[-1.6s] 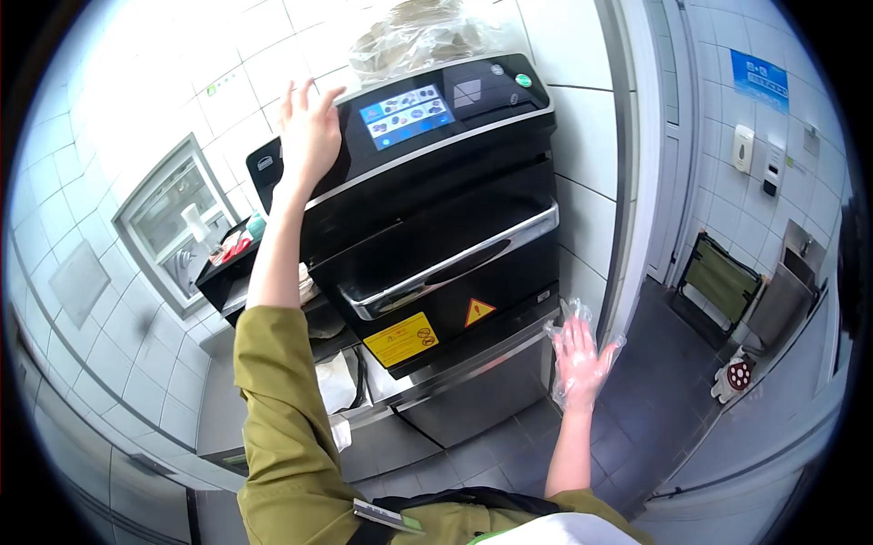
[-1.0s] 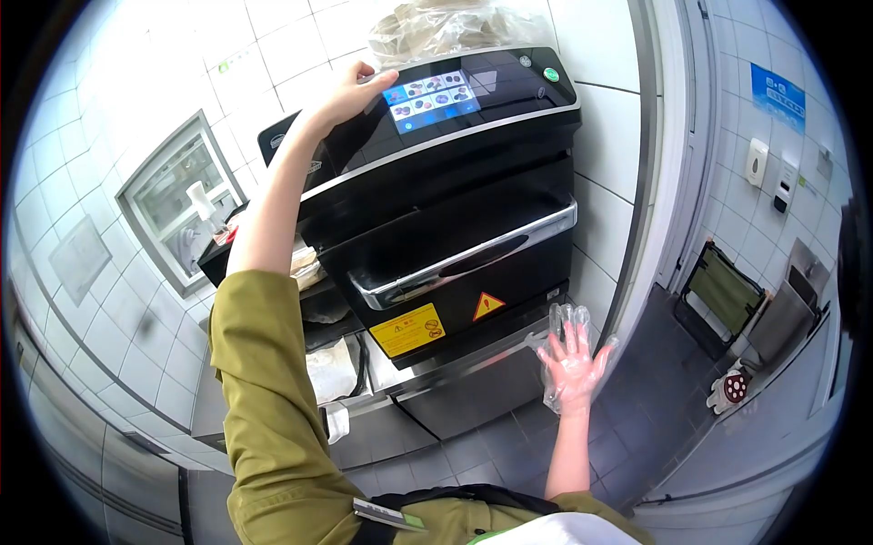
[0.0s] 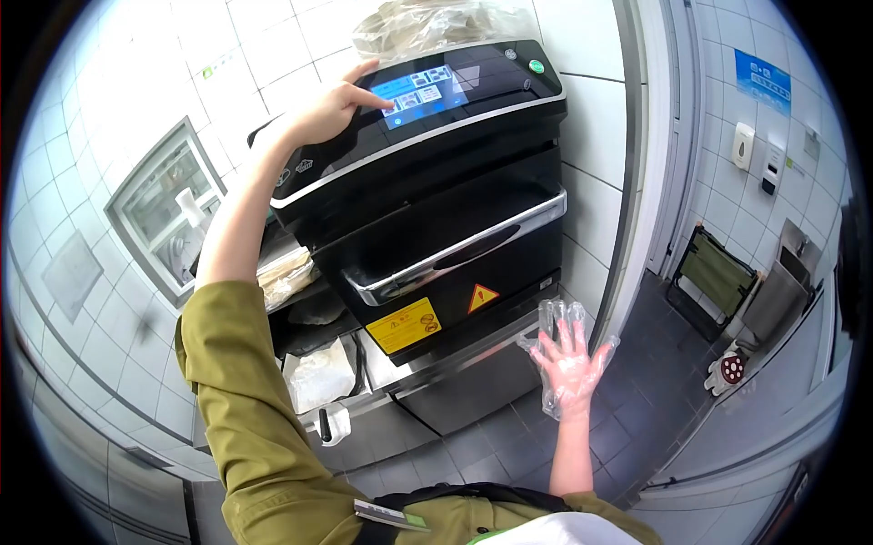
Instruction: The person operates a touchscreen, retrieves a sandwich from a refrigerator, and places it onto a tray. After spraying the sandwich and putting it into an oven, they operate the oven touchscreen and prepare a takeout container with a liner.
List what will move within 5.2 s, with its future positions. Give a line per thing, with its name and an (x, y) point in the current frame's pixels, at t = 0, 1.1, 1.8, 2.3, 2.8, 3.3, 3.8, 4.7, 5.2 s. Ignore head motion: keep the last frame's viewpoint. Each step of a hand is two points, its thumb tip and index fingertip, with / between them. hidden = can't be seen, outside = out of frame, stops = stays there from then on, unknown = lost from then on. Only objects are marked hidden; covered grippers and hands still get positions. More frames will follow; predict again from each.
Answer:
stainless steel refrigerator door: (472, 384) (472, 384) (480, 386) (547, 409) (513, 384) stops
red plastic lid: hidden hidden hidden (422, 378) (448, 360) hidden hidden hidden (455, 352)
ham sandwich: hidden hidden hidden hidden hidden (469, 341) (469, 345) (472, 332) (482, 371)
left hand: (356, 97)/(392, 87) (460, 436)/(462, 431) (363, 469)/(365, 466) (410, 409)/(410, 405) (442, 374)/(442, 365) (423, 350)/(420, 349) (423, 351)/(421, 349) (423, 353)/(422, 349) (435, 360)/(430, 354)
right hand: (612, 345)/(575, 319) (476, 368)/(455, 356) (429, 402)/(430, 404) (491, 404)/(499, 397) (499, 359)/(498, 355) (489, 330)/(487, 324) (462, 347)/(460, 335) (467, 330)/(462, 319) (475, 360)/(469, 364)

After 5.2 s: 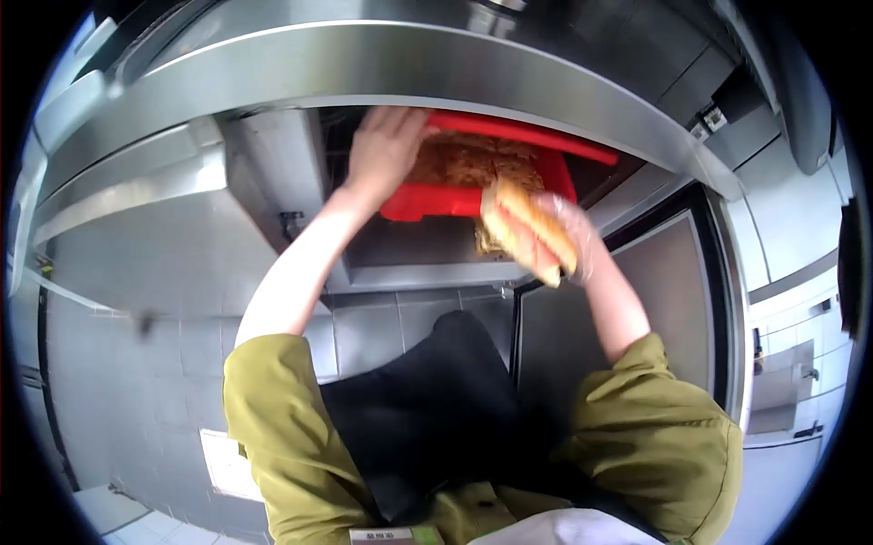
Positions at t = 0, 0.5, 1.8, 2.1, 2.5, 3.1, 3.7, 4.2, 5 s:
ham sandwich: (528, 232) (328, 514) (144, 42) stops
left hand: (428, 132)/(427, 109) (357, 369)/(354, 339) unknown

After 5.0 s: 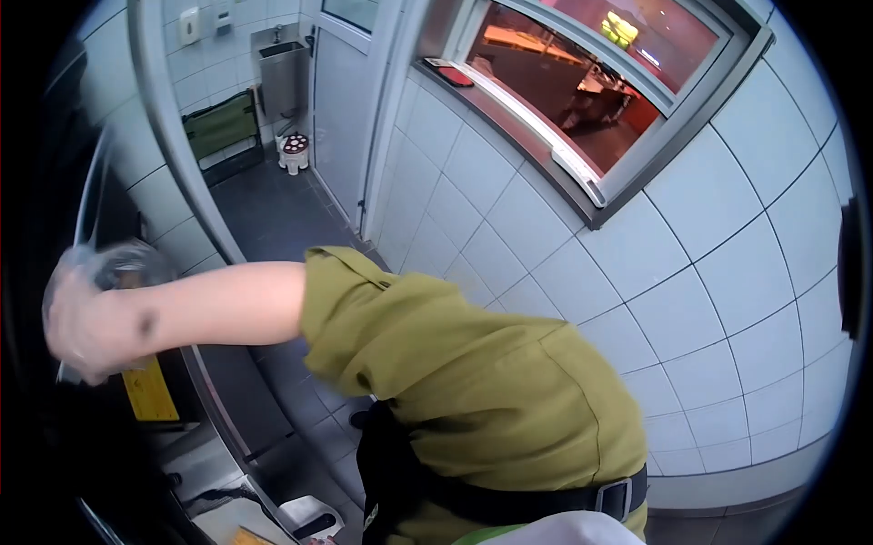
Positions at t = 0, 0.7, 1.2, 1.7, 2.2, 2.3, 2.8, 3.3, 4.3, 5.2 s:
ham sandwich: (247, 537) (247, 537) (247, 537) (261, 542) outside (270, 517) (151, 273) (115, 321) hidden (76, 346)
black mesh tray lined with parchment: (239, 520) (239, 520) (239, 520) (269, 530) (314, 538) (285, 481) (173, 275) (135, 309) hidden (91, 326)
metal oven peel with black handle: (307, 518) (307, 518) (307, 518) (328, 534) (459, 527) (422, 475) (255, 270) (190, 284) outside (261, 540)
black oven door with chrome handle: (123, 354) (147, 302) (161, 320) (161, 320) (161, 320) (161, 320) (161, 320) (161, 320) (161, 320) (217, 282)
right hand: (93, 373)/(73, 343) (216, 321)/(208, 287) (273, 468)/(255, 433) (332, 541)/(328, 523) (486, 538)/(482, 502) (459, 471)/(457, 436) (261, 232)/(265, 226) (191, 251)/(194, 248) (426, 519)/(407, 502) (266, 261)/(249, 278)

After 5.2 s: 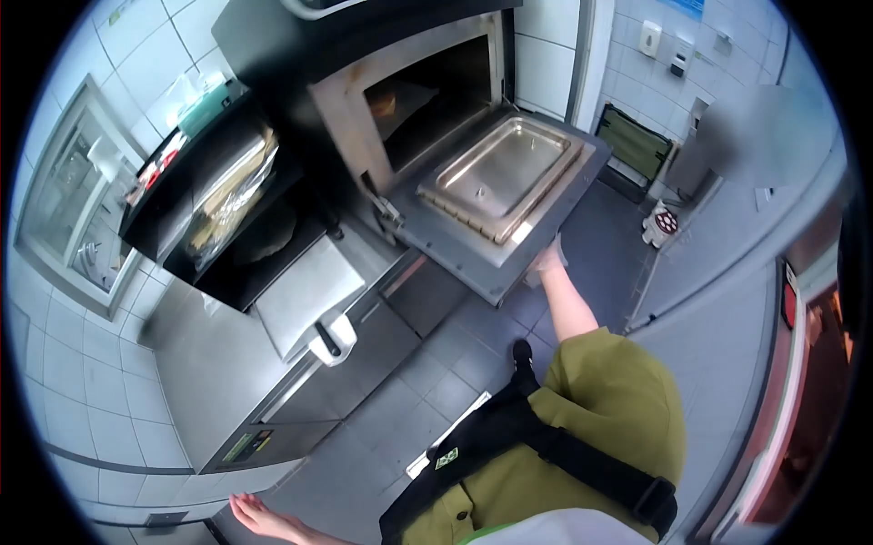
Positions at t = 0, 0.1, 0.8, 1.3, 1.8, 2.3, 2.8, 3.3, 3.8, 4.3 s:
black oven door with chrome handle: (502, 184) (502, 191) (451, 119) (432, 131) stops
left hand: (236, 501)/(230, 494) (243, 458)/(235, 450) (306, 253)/(292, 240) (245, 301)/(238, 296) (226, 238)/(227, 234) (228, 254)/(229, 247) (214, 263)/(206, 250) (190, 187)/(185, 173) outside outside
right hand: (545, 218)/(524, 212) (556, 199)/(535, 193) (528, 81)/(506, 72) (547, 6)/outside outside outside outside outside outside outside

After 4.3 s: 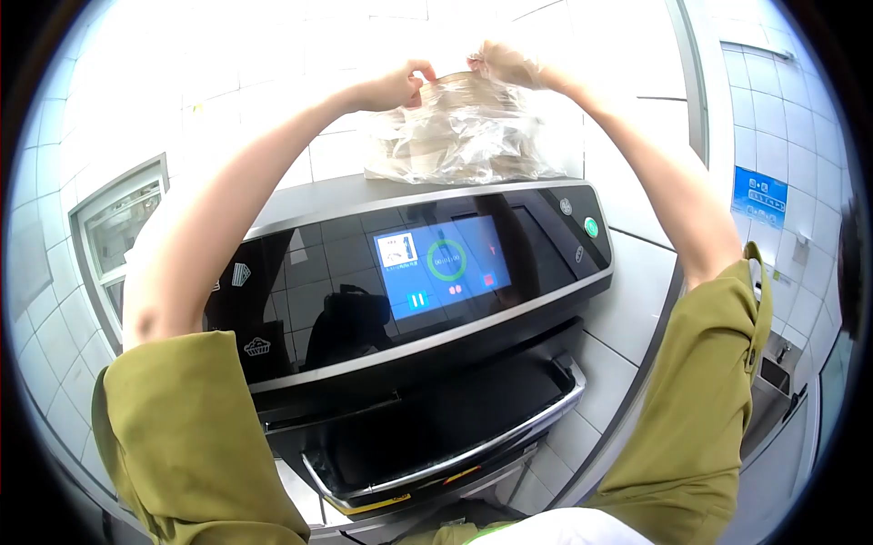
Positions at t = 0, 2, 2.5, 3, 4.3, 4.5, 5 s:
beige clamshell takeout container: hidden hidden (136, 472) (181, 491) (165, 467) stops

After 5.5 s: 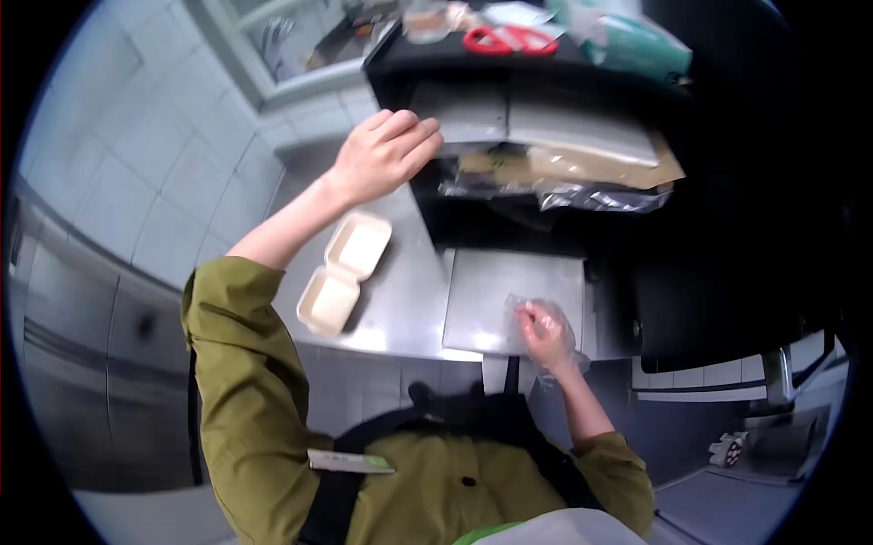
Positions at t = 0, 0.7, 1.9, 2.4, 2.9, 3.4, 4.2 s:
white square paper liner: (443, 147) (326, 298) (325, 299) (325, 299) (325, 299) hidden hidden
left hand: (417, 149)/(427, 139) (297, 314)/(302, 305) (412, 346)/(418, 336) (411, 327)/(407, 325) (403, 241)/(402, 236) (270, 449)/(284, 454) (110, 434)/(110, 431)
right hand: (523, 318)/(523, 313) (357, 328)/(361, 330) (425, 395)/(415, 361) (441, 377)/(429, 355) (459, 416)/(461, 400) (349, 483)/(362, 491) (173, 433)/(179, 433)

